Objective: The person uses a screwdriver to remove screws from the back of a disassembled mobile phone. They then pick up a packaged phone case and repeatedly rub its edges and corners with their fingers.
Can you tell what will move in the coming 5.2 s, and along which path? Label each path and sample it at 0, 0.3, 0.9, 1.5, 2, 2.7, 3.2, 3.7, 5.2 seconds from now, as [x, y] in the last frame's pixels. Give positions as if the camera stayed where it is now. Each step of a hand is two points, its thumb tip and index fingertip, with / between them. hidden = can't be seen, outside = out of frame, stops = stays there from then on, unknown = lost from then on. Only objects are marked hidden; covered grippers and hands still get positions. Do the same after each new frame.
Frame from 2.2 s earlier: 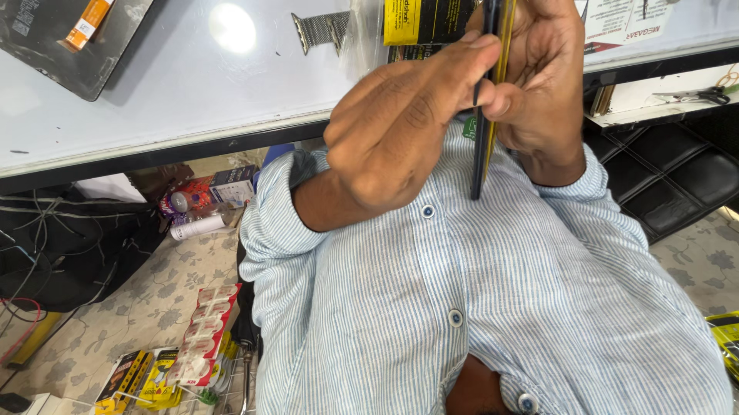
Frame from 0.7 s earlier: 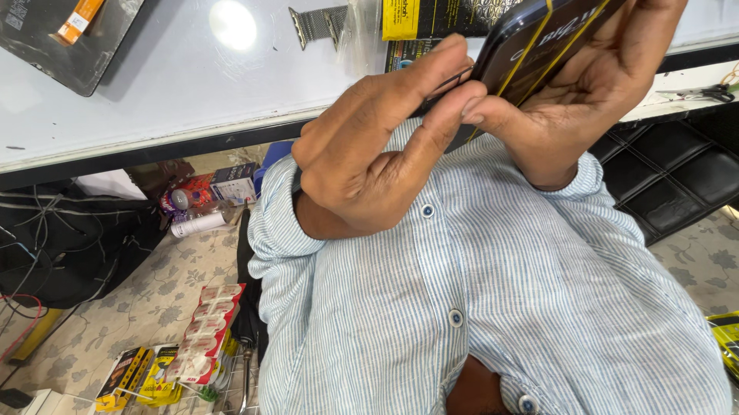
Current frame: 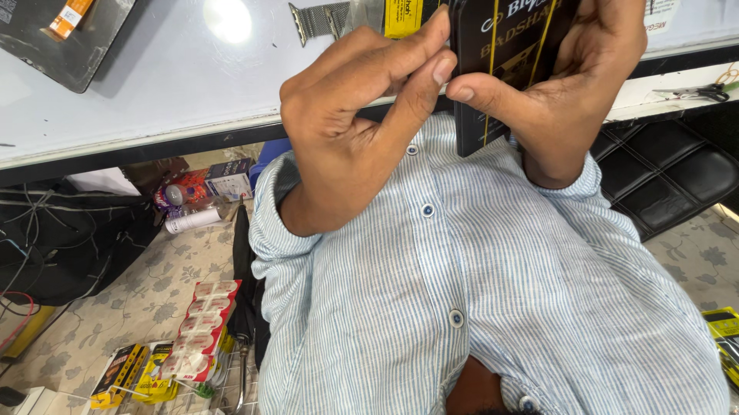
black smartphone with yellow rubber bands: [510, 52] [508, 52] [510, 57] [511, 49] [512, 57] [519, 52] [510, 50] [511, 48] [511, 77]
small SIM card tray: hidden hidden [446, 59] [430, 50] [418, 65] hidden hidden [445, 63] hidden
left hand: [446, 67]/[438, 23] [445, 63]/[436, 21] [436, 74]/[434, 37] [449, 61]/[434, 5] [437, 78]/[427, 24] [439, 71]/[432, 61] [440, 64]/[437, 57] [436, 71]/[441, 43] [427, 111]/[430, 92]
right hand: [458, 98]/outside [458, 97]/outside [461, 103]/outside [458, 91]/outside [439, 104]/outside [458, 103]/outside [445, 102]/outside [450, 92]/outside [434, 133]/outside

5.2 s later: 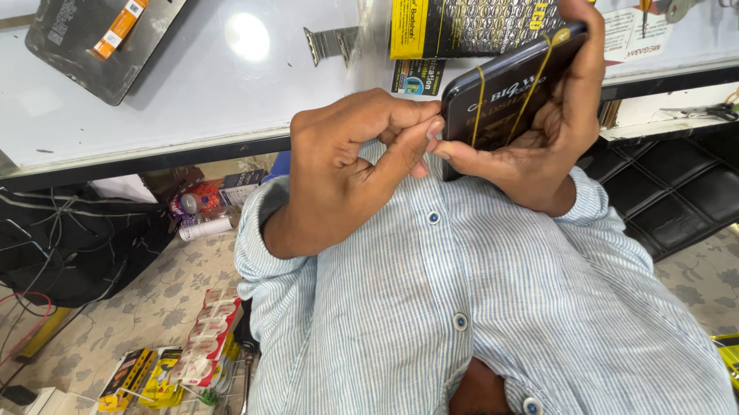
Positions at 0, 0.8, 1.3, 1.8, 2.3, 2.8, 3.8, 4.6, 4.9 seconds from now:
black smartphone with yellow rubber bands: [506, 99] [496, 92] [494, 92] [496, 97] [507, 87] [494, 79] [513, 58] [547, 96] [521, 115]
small SIM card tray: hidden [432, 116] [431, 114] [429, 112] [428, 110] [426, 96] [422, 71] hidden hidden
left hand: [428, 128]/[430, 112] [446, 129]/[432, 87] [463, 127]/[442, 109] [463, 134]/[441, 117] [455, 135]/[431, 90] [427, 100]/[422, 75] [424, 70]/[420, 56] unknown
right hand: [436, 149]/[575, 13] [453, 139]/[569, 6] [457, 147]/outside [454, 151]/[563, 3] [445, 146]/outside [436, 122]/outside [468, 91]/[552, 1] [573, 123]/[511, 35] [541, 159]/[491, 57]

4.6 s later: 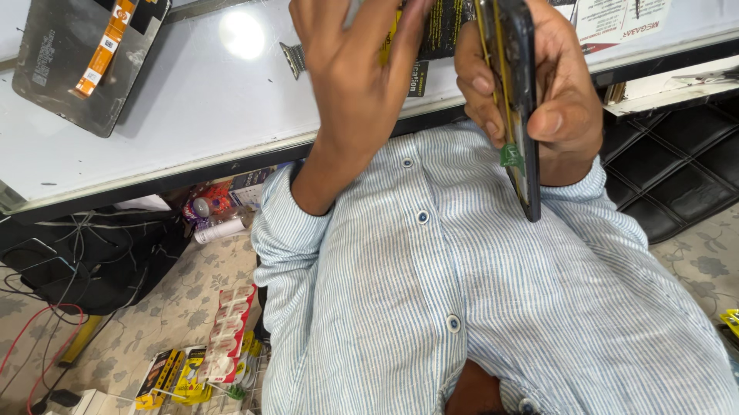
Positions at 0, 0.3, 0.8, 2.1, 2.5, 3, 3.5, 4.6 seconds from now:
black smartphone with yellow rubber bands: [515, 92] [489, 114] [508, 140] [509, 143] [505, 140] [557, 91] [524, 61] [520, 45]
right hand: [541, 122]/[473, 27] [517, 158]/[457, 52] [504, 176]/[431, 105] [497, 174]/[427, 118] [482, 166]/[429, 93] [569, 65]/[554, 53] [508, 61]/outside [462, 80]/outside

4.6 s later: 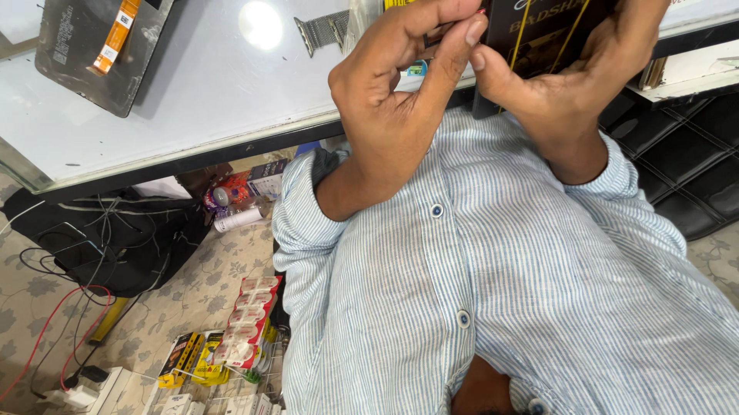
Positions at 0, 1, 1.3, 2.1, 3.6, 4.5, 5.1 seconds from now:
black smartphone with yellow rubber bands: [540, 25] [527, 25] [520, 31] [474, 55] [472, 70] [475, 68] [483, 64]
small SIM card tray: [453, 28] [469, 19] hidden hidden hidden hidden hidden
left hand: [475, 28]/[465, 7] [459, 45]/[452, 17] [447, 41]/[444, 18] [393, 43]/[392, 21] [392, 58]/[393, 51] [391, 51]/[395, 45] [378, 55]/[373, 31]
right hand: [477, 65]/outside [466, 63]/outside [463, 70]/outside [473, 44]/outside [465, 74]/outside stops

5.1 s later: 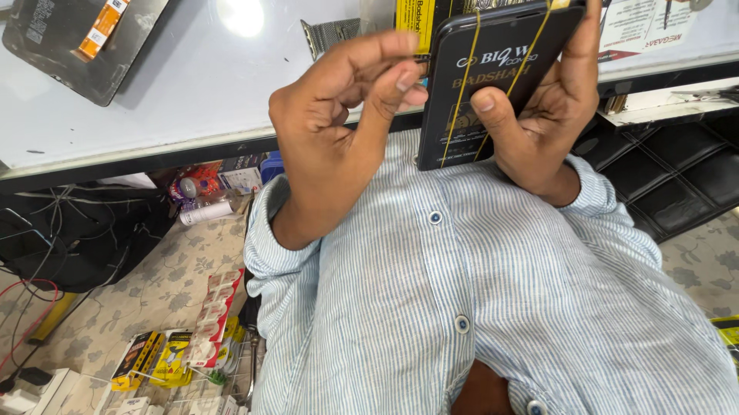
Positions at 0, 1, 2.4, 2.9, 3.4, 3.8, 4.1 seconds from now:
black smartphone with yellow rubber bands: [494, 83] [487, 98] [487, 99] [497, 102] [488, 104] stops
left hand: [410, 67]/[406, 42] [414, 92]/[408, 94] [413, 116]/[399, 89] [417, 111]/[403, 109] [421, 114]/[408, 109] [417, 113]/[407, 113] [414, 119]/[405, 119]
right hand: [482, 87]/outside [473, 104]/outside [471, 105]/outside [474, 110]/outside stops

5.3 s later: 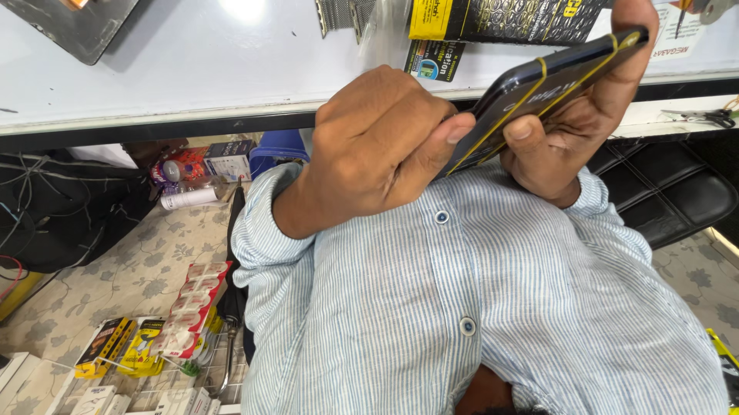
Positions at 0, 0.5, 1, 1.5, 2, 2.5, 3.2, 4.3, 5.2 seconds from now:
black smartphone with yellow rubber bands: [540, 97] [548, 96] [518, 95] [532, 93] [519, 124] [532, 138] outside stops
left hand: [474, 124]/[441, 124] [486, 126]/[432, 131] [497, 83]/[450, 102] [510, 88]/[461, 97] [492, 102]/[521, 64] [504, 121]/[508, 95] [471, 11]/outside [473, 12]/[463, 6] [466, 10]/[460, 6]
right hand: [517, 103]/outside [522, 117]/[648, 22] [516, 94]/[625, 15] [530, 92]/outside [526, 82]/[469, 48] [521, 121]/[480, 136] [544, 10]/outside [458, 42]/[487, 43] [462, 42]/[480, 39]

